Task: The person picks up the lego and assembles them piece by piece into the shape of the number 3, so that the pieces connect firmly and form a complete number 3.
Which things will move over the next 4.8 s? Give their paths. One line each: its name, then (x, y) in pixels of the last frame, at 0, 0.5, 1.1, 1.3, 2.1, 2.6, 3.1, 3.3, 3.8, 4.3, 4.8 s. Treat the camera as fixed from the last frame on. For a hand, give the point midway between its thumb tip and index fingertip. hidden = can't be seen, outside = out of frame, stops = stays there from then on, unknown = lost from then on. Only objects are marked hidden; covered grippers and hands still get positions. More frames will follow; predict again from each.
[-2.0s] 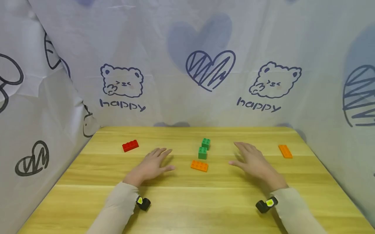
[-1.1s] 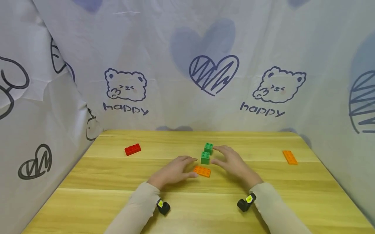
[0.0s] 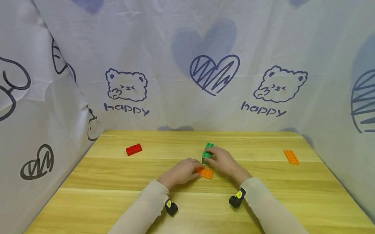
green square lego brick: (206, 158) (207, 158) (207, 158) (208, 158) (211, 166) (209, 171) (209, 173) stops
right hand: (203, 152) (203, 153) (203, 153) (205, 153) (206, 161) (205, 166) (204, 168) stops

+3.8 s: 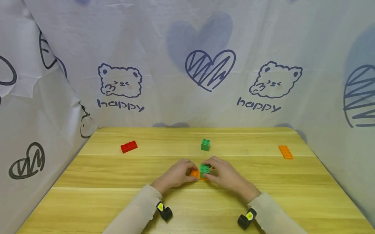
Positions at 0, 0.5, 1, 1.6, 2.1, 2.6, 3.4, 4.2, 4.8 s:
left hand: (196, 173) (196, 172) (197, 172) (196, 173) (196, 172) (196, 169) (171, 148) (150, 141) (137, 141)

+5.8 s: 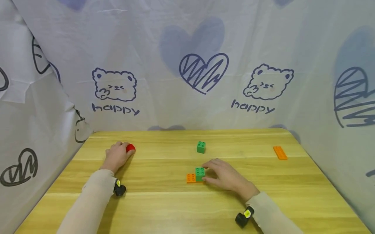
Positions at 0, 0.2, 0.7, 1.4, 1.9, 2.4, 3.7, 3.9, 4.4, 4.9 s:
flat red lego plate: (128, 149) (130, 148) (141, 147) (160, 149) (175, 156) (187, 161) (197, 169) stops
left hand: (133, 145) (135, 145) (145, 143) (166, 146) (180, 152) (192, 158) (201, 167) stops

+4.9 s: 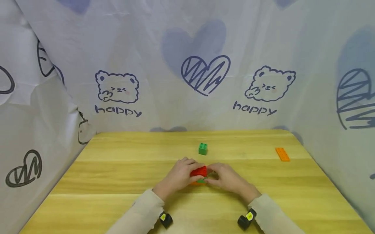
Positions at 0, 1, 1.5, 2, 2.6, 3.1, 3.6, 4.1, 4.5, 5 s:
right hand: (201, 173) (201, 173) (206, 169) (206, 154) (200, 146) (199, 145) (200, 146) (203, 147) (204, 149) (204, 152)

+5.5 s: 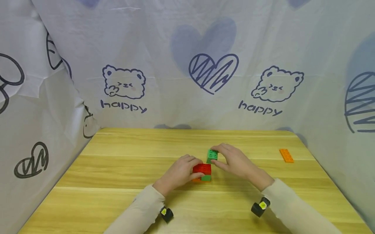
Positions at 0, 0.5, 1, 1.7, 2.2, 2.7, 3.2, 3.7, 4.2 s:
green square lego brick: (212, 156) (209, 161) stops
right hand: (208, 154) (206, 159) stops

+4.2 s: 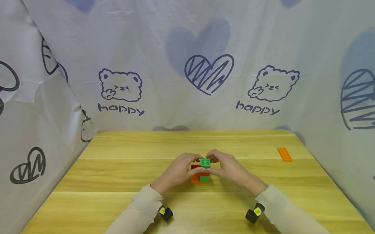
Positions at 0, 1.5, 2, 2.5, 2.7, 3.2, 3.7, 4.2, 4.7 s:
right hand: (204, 162) (227, 152) (248, 150) (265, 150) (269, 149) (275, 151) (279, 155) stops

